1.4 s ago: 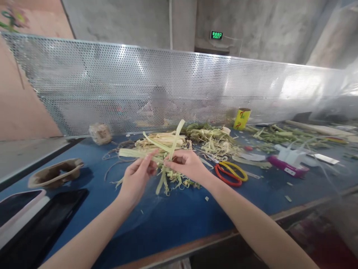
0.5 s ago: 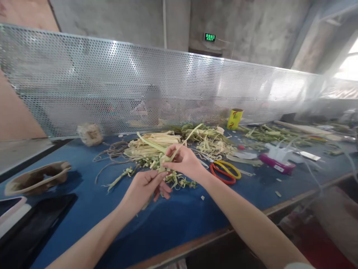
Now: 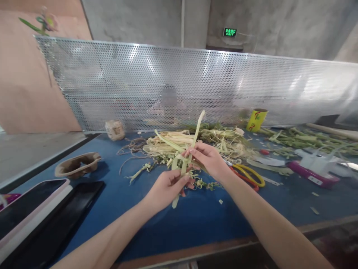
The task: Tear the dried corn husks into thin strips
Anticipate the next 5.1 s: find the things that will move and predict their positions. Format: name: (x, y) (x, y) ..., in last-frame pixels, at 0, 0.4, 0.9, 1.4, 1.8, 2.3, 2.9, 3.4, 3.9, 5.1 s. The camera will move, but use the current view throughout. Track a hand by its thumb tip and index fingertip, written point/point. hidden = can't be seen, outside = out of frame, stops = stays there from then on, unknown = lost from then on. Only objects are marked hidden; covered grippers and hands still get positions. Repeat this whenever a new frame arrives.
pale green corn husk strips: (185, 162) (180, 160) (183, 164) (175, 161) (173, 158) (177, 160) (182, 162) (185, 161) (185, 164) (183, 167)
left hand: (193, 176)/(194, 181) (185, 167)/(179, 156) (186, 168)/(186, 172) (182, 163)/(180, 165) (174, 156)/(173, 160) (175, 156)/(176, 147) (184, 167)/(178, 152) (186, 170)/(175, 149) (183, 167)/(174, 149) (188, 174)/(178, 152)
right hand: (189, 150)/(187, 156) (185, 156)/(182, 160) (187, 153)/(181, 153) (183, 169)/(183, 167) (188, 165)/(191, 167) (178, 169)/(175, 163) (180, 161)/(182, 164) (189, 152)/(188, 157) (185, 158)/(187, 158) (182, 159)/(184, 161)

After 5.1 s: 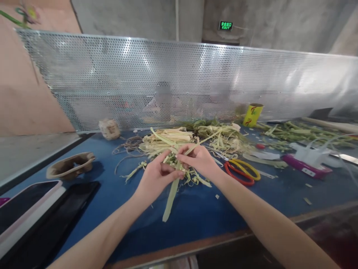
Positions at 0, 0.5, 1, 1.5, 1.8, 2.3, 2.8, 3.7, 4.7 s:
pale green corn husk strips: (178, 164) (177, 161) (180, 157) (172, 158) (168, 157) (168, 160) (173, 156) (177, 154) (170, 156)
left hand: (183, 171)/(174, 150) (180, 166)/(180, 157) (180, 163)/(180, 170) (174, 159)/(174, 162) (171, 157)/(172, 159) (169, 157)/(174, 154) (173, 159)/(174, 156) (175, 161)/(173, 159) (169, 158)/(169, 157)
right hand: (176, 156)/(180, 158) (180, 152)/(182, 156) (183, 149)/(187, 158) (178, 167)/(184, 171) (179, 167)/(186, 171) (176, 169)/(169, 172) (180, 154)/(175, 154) (180, 151)/(177, 151) (182, 159)/(184, 154)

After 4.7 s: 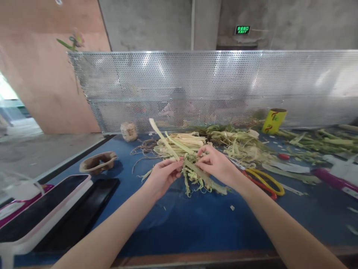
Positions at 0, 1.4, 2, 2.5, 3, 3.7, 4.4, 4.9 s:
pale green corn husk strips: (185, 160) (189, 168) (188, 166) (190, 171) (188, 164) (188, 170) (192, 173) (193, 173)
left hand: (184, 161)/(183, 161) (193, 176)/(189, 174) (189, 165)/(188, 175) (194, 171)/(192, 180) (189, 166)/(187, 181) (184, 164)/(192, 178) (195, 176)/(193, 190) (196, 179)/(195, 193)
right hand: (196, 163)/(198, 159) (188, 169)/(194, 157) (193, 166)/(191, 161) unknown

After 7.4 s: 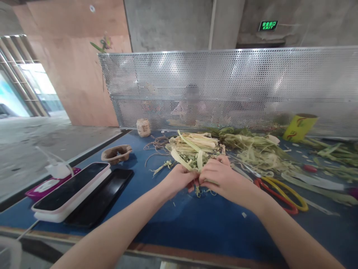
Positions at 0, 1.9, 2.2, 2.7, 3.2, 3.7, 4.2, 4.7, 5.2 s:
pale green corn husk strips: (198, 170) (195, 164) (191, 154) (193, 162) (189, 155) (195, 160) (198, 168) (201, 165) (205, 167)
right hand: (202, 183)/(203, 187) (199, 175)/(196, 174) (193, 178)/(202, 180) (195, 172)/(197, 177) (208, 170)/(213, 179) (223, 186)/(227, 195) (208, 172)/(205, 173) (210, 165)/(204, 161) (204, 162)/(209, 163)

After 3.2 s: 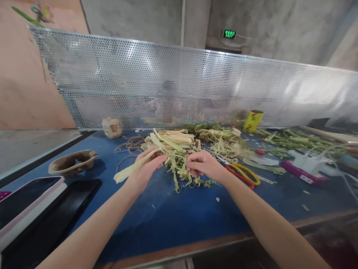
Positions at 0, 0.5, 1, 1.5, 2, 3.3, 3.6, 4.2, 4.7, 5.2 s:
pale green corn husk strips: (166, 154) (172, 158) (176, 166) (178, 162) (182, 165) (178, 158) (177, 157) (176, 160) (178, 158) (182, 158)
left hand: (167, 155)/(168, 152) (172, 156)/(169, 159) (181, 171)/(177, 170) (180, 164)/(179, 173) (187, 172)/(182, 181) (175, 158)/(179, 150) (175, 156)/(176, 147) (174, 156)/(178, 155) (175, 156)/(176, 148) (185, 174)/(183, 158)
right hand: (185, 166)/(190, 175) (199, 180)/(203, 187) (185, 168)/(183, 170) (187, 162)/(181, 159) (181, 160)/(186, 159) (178, 165)/(180, 155) (178, 165)/(183, 155) (179, 165)/(176, 166) (181, 160)/(183, 164) (185, 156)/(186, 159)

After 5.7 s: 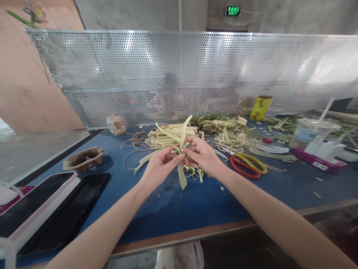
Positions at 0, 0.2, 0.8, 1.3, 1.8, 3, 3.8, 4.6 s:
pale green corn husk strips: (181, 152) (179, 150) (174, 148) (175, 152) (176, 155) (180, 153) stops
left hand: (184, 156)/(187, 152) (182, 153)/(182, 159) (171, 144)/(174, 153) (177, 147)/(175, 146) (174, 148)/(169, 152) (183, 153)/(182, 158) (180, 151)/(182, 150) (179, 150)/(182, 144)
right hand: (182, 149)/(182, 146) (183, 147)/(184, 140) (186, 148)/(188, 145) (176, 161)/(172, 146) (178, 152)/(181, 157) (186, 150)/(184, 145) (184, 153)/(180, 147) (183, 148)/(185, 143)

